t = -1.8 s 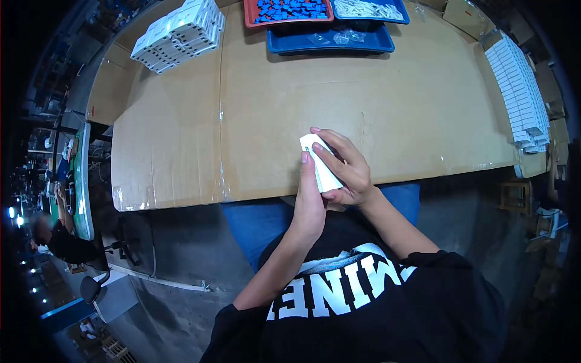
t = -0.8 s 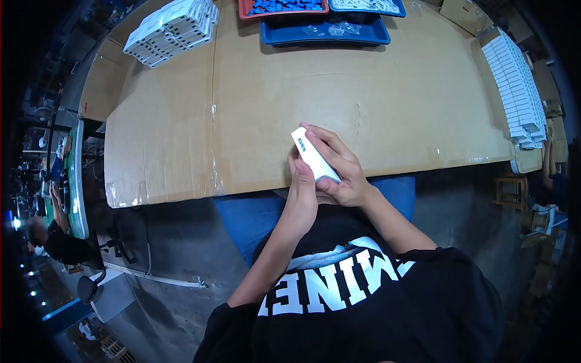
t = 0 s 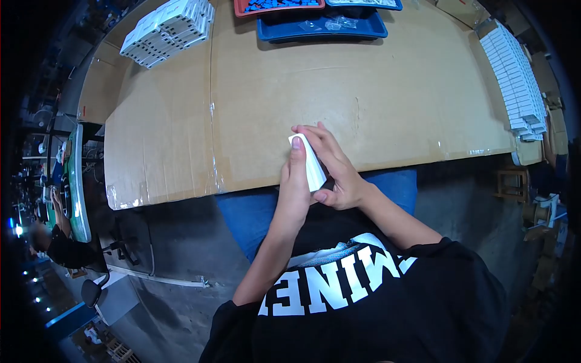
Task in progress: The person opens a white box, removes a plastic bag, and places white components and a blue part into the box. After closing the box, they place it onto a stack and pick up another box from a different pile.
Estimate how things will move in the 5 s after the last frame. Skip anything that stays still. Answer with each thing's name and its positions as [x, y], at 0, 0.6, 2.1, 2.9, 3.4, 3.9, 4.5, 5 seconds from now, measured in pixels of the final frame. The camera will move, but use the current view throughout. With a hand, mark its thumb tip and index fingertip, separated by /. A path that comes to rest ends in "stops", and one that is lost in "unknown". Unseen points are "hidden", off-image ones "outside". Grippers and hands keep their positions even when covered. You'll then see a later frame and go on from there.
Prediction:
small white box with dark logo: [310, 163] [331, 134] [337, 139] [296, 137] [294, 144] [298, 149] [290, 144] [296, 140]
left hand: [292, 138]/[316, 137] [317, 118]/[336, 118] [325, 126]/[341, 127] [292, 132]/[276, 111] [293, 144]/[276, 113] [294, 151]/[278, 120] [288, 144]/[271, 119] [314, 158]/[278, 113]
right hand: [318, 195]/[301, 130] [329, 173]/[329, 102] [361, 169]/[340, 117] [308, 161]/[300, 130] [310, 164]/[300, 133] [314, 165]/[303, 138] [311, 156]/[297, 132] [307, 146]/[299, 135]

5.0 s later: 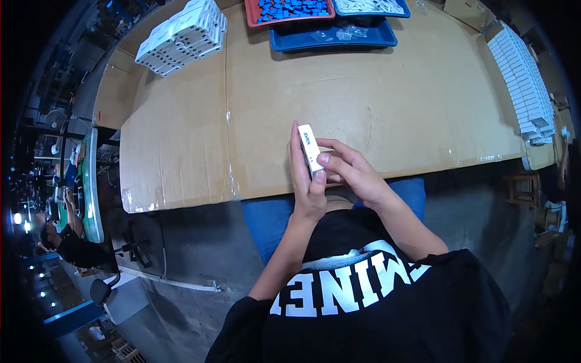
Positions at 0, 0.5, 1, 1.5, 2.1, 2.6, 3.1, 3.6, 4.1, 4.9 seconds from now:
small white box with dark logo: [310, 151] [305, 161] [300, 161] [301, 172] [302, 173] [310, 170] [320, 184] [332, 150] [311, 156] [310, 160]
left hand: [328, 168]/[293, 124] [313, 194]/[285, 130] [297, 193]/[285, 133] [289, 190]/[290, 141] [291, 195]/[293, 139] [267, 156]/[303, 142] [284, 155]/[326, 147] [325, 160]/[319, 136] [298, 146]/[317, 144] [299, 151]/[320, 158]
right hand: [321, 156]/[313, 145] [310, 181]/[310, 139] [303, 185]/[304, 144] [307, 189]/[305, 147] [310, 189]/[306, 148] [313, 202]/[303, 150] [315, 219]/[304, 164] [361, 138]/[328, 125] [327, 179]/[318, 149] [328, 176]/[318, 153]

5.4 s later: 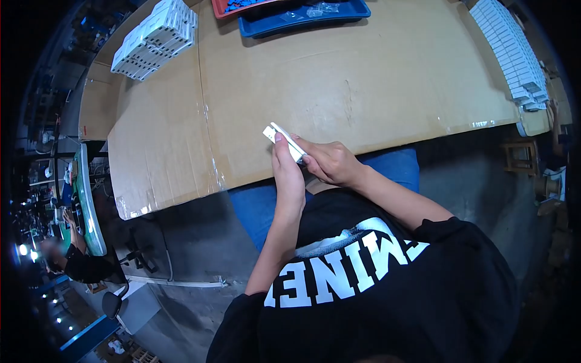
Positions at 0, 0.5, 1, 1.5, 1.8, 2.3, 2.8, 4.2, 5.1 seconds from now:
small white box with dark logo: [287, 143] [291, 140] [298, 135] [290, 138] [288, 139] [290, 137] [283, 151] [296, 151] [306, 154]
left hand: [275, 137]/[292, 135] [297, 138]/[274, 111] [279, 133]/[278, 112] [283, 169]/[271, 108] [280, 171]/[270, 110] [306, 153]/[265, 109] [300, 157]/[267, 124] [258, 138]/[293, 127] [275, 135]/[307, 127]
right hand: [304, 159]/[295, 136] [311, 140]/[300, 125] [302, 156]/[297, 117] [300, 169]/[294, 127] [303, 166]/[294, 128] [300, 133]/[290, 123] [291, 152]/[282, 132] [302, 174]/[288, 127] [305, 182]/[295, 135]

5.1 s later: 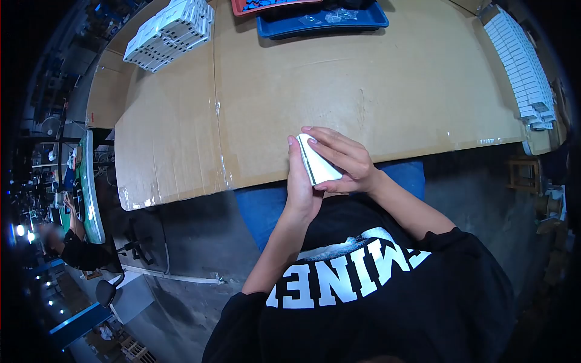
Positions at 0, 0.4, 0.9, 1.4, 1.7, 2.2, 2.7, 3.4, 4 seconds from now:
small white box with dark logo: [319, 161] [323, 139] [292, 141] [293, 142] [294, 143] [295, 142] [305, 139] [289, 144] [296, 150]
left hand: [288, 140]/[320, 133] [295, 139]/[324, 133] [276, 138]/[290, 129] [280, 136]/[291, 132] [282, 136]/[300, 138] [282, 135]/[299, 136] [320, 158]/[279, 113] [269, 148]/[276, 118] [279, 153]/[282, 123]
right hand: [316, 189]/[310, 142] [341, 135]/[317, 118] [314, 164]/[301, 134] [309, 162]/[302, 138] [311, 161]/[304, 138] [314, 158]/[303, 139] [314, 140]/[309, 132] [301, 168]/[298, 136] [314, 167]/[308, 140]

